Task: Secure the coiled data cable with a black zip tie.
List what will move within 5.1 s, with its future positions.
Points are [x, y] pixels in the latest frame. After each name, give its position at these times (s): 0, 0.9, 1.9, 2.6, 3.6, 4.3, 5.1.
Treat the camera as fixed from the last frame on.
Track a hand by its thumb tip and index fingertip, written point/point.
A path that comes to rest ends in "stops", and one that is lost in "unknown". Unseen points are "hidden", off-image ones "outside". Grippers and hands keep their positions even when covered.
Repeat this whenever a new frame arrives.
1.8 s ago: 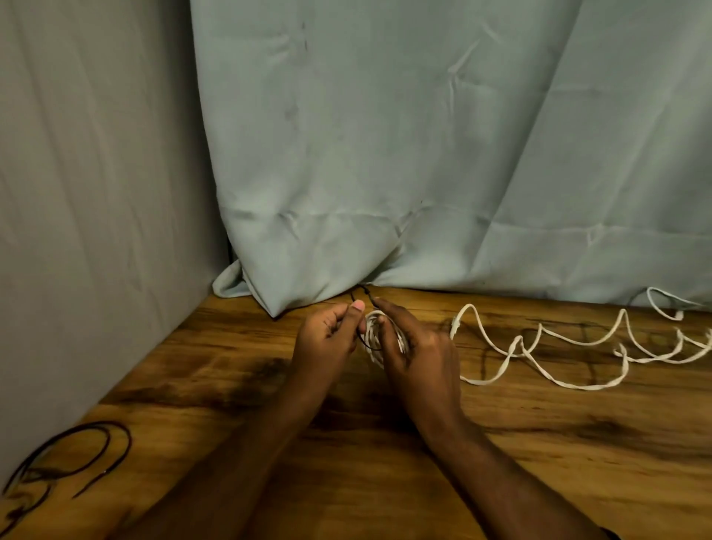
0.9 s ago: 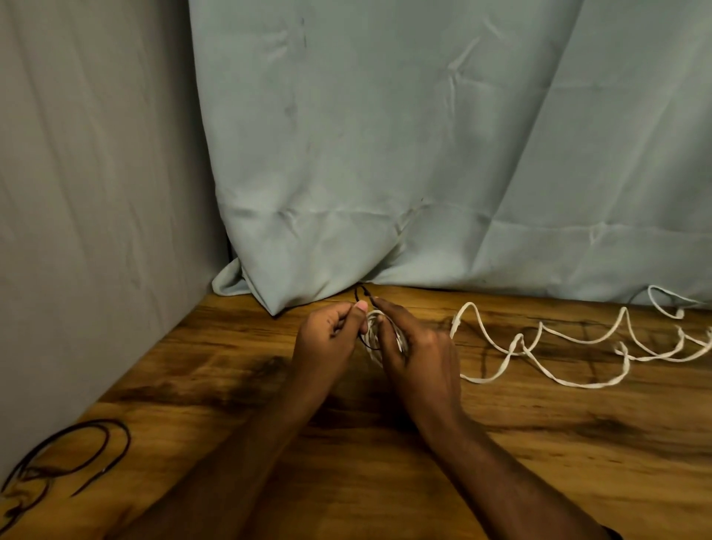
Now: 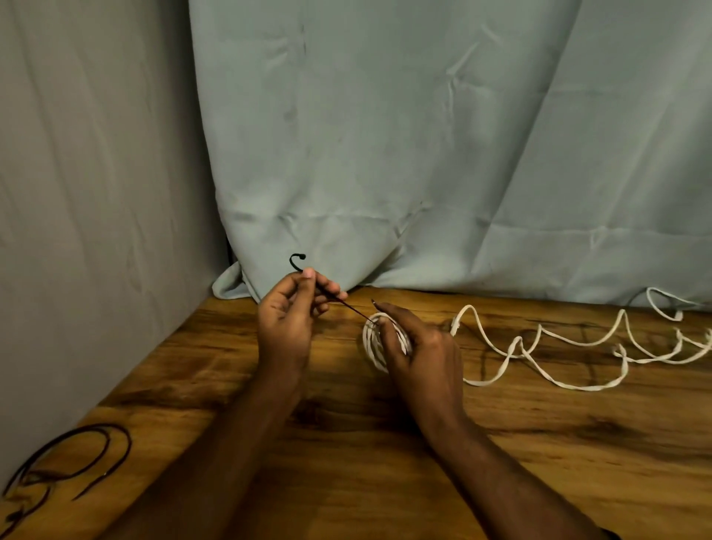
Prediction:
coiled white data cable: [384, 340] [371, 353] [387, 354] [389, 350] [390, 348] [388, 349] [371, 369]
black zip tie: [330, 294] [344, 307] [340, 334] [356, 334] stops
left hand: [310, 272]/[330, 282] [357, 310]/[361, 306] [330, 289]/[329, 285] [347, 307]/[353, 320] [350, 307]/[357, 328] [354, 313]/[360, 332] [355, 316]/[355, 318]
right hand: [388, 318]/[383, 296] [372, 324]/[363, 311] [380, 322]/[380, 314] [366, 329]/[364, 316] [365, 330]/[364, 321] [365, 336]/[363, 322] [367, 333]/[359, 324]

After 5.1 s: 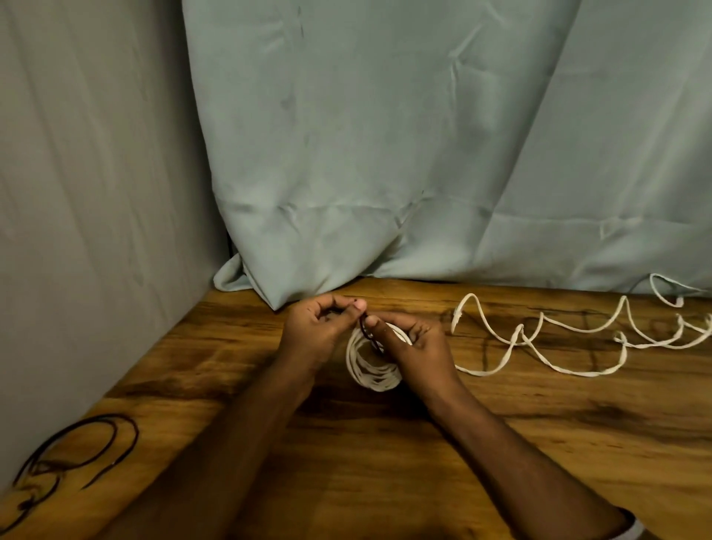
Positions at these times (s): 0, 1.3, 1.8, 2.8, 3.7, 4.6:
coiled white data cable: [376, 357] [371, 364] [365, 381] [392, 338] [377, 349] [386, 361]
black zip tie: [365, 325] [368, 314] [302, 307] [402, 278] [416, 284] [413, 270]
left hand: [359, 305]/[359, 307] [371, 303]/[374, 308] [248, 272]/[254, 274] [375, 301]/[379, 306] [374, 305]/[369, 318] [384, 307]/[387, 318]
right hand: [372, 322]/[364, 313] [369, 326]/[360, 310] [352, 346]/[340, 339] [427, 289]/[408, 338] [383, 317]/[378, 318] [388, 304]/[396, 315]

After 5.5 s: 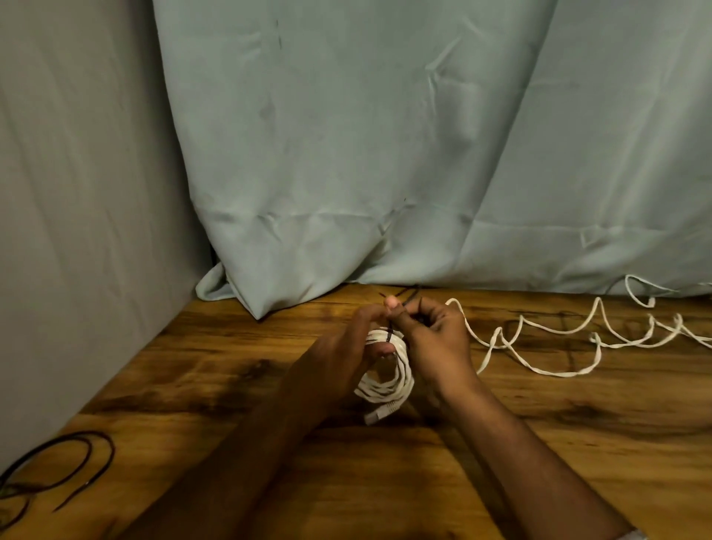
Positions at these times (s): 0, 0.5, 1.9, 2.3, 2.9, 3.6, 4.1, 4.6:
coiled white data cable: [385, 373] [361, 347] [365, 355] [369, 356] [374, 363] [383, 370] [375, 354] [367, 353]
black zip tie: [398, 312] [357, 330] [424, 310] [422, 307] [396, 319] [394, 325] [377, 326] [365, 335]
left hand: [393, 342]/[396, 312] [352, 311]/[354, 311] [373, 329]/[377, 300] [374, 328]/[369, 337] [376, 336]/[382, 338] [383, 335]/[394, 325] [366, 321]/[375, 317] [360, 324]/[366, 319]
right hand: [388, 300]/[390, 320] [363, 323]/[370, 294] [384, 315]/[386, 323] [394, 311]/[395, 320] [385, 317]/[385, 334] [386, 319]/[380, 330] [380, 316]/[392, 286] [371, 336]/[380, 298]

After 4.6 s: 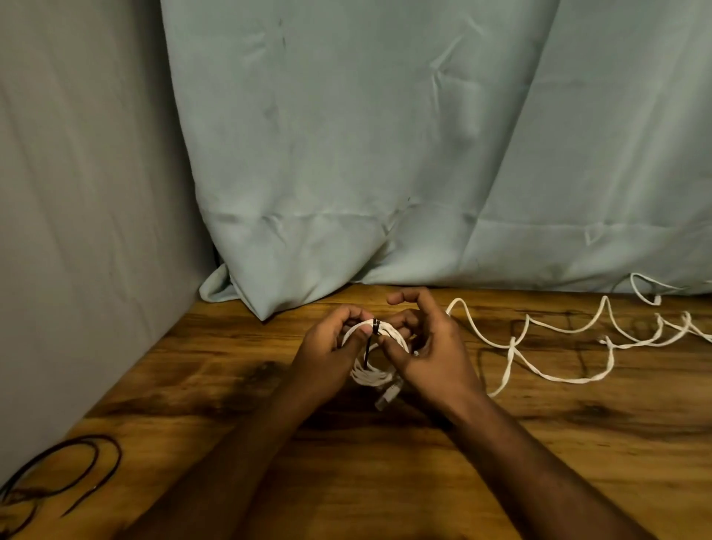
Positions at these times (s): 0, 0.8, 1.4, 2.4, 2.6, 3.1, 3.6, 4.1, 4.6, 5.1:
coiled white data cable: [375, 354] [367, 372] [379, 373] [390, 370] [386, 366] [370, 354] [366, 358] [366, 360] [366, 355] [375, 355]
black zip tie: [373, 336] [368, 344] [399, 320] [398, 336] [394, 334] [372, 332] [362, 336] [366, 329] [371, 322] [380, 322]
left hand: [367, 325]/[373, 320] [365, 329]/[370, 324] [390, 342]/[389, 336] [388, 338]/[401, 321] [383, 334]/[394, 318] [370, 321]/[371, 316] [359, 329]/[361, 322] [363, 332]/[367, 325] [366, 332]/[377, 328] [370, 328]/[375, 322]
right hand: [379, 337]/[387, 299] [376, 338]/[373, 332] [390, 318]/[397, 332] [393, 331]/[382, 330] [389, 321]/[383, 317] [378, 332]/[389, 292] [370, 341]/[363, 323] [371, 351]/[362, 333] [370, 334]/[371, 331] [387, 325]/[387, 324]

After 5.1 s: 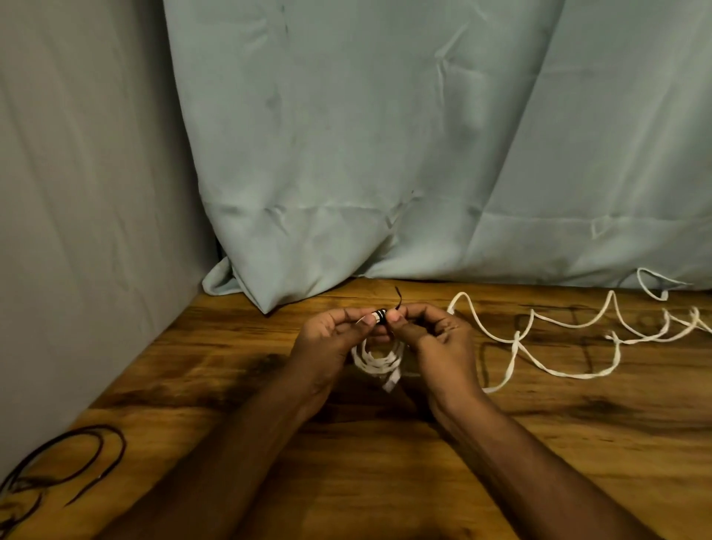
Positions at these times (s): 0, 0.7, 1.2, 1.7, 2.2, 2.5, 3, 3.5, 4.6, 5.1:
coiled white data cable: [378, 347] [375, 328] [377, 334] [378, 334] [376, 330] [372, 331] [373, 333] [373, 332] [366, 337] [374, 335]
black zip tie: [384, 315] [379, 306] [382, 309] [386, 310] [386, 313] [378, 308] [382, 309] [375, 306] [378, 314] [367, 302]
left hand: [374, 321]/[378, 314] [369, 314]/[370, 301] [372, 314]/[375, 304] [374, 316]/[377, 305] [373, 317]/[376, 308] [370, 313]/[370, 305] [370, 314]/[371, 306] [367, 312]/[369, 302] [374, 312]/[381, 305] [383, 313]/[387, 312]
right hand: [391, 317]/[391, 317] [396, 311]/[399, 301] [397, 318]/[402, 311] [398, 316]/[402, 312] [396, 317]/[396, 314] [387, 314]/[387, 305] [389, 319]/[391, 307] [387, 314]/[391, 304] [390, 319]/[379, 305] [395, 317]/[389, 310]

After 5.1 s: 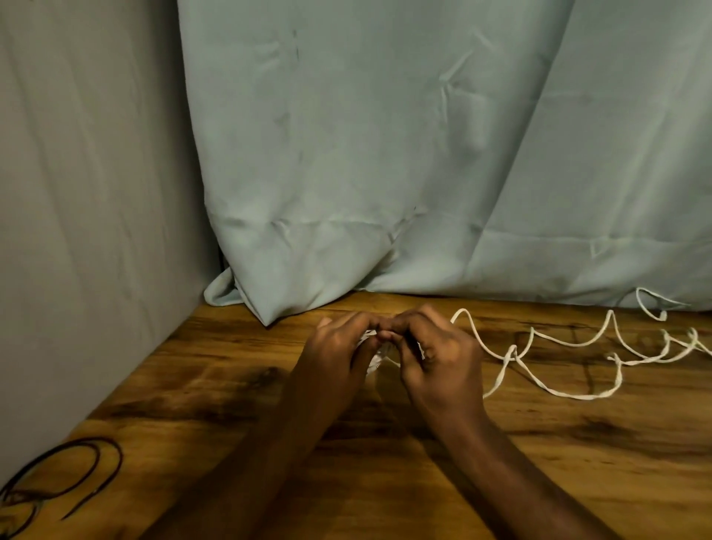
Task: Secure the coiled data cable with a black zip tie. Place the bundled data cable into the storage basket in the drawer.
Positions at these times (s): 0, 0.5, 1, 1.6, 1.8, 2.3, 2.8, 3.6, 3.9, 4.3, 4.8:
coiled white data cable: [375, 351] [359, 334] [368, 336] [369, 335] [375, 330] [398, 344] outside hidden hidden hidden hidden
black zip tie: [368, 318] [358, 306] [362, 308] [360, 309] [368, 304] [395, 312] outside hidden hidden hidden hidden
left hand: [384, 329]/[388, 328] [346, 308]/[358, 299] [351, 321]/[346, 313] [346, 324]/[348, 319] [355, 329]/[355, 314] [373, 343]/[366, 328] outside unknown
right hand: [396, 333]/[390, 326] [384, 326]/[375, 307] [398, 331]/[396, 328] [391, 340]/[393, 323] [398, 337]/[399, 323] [424, 353]/[422, 343] outside unknown

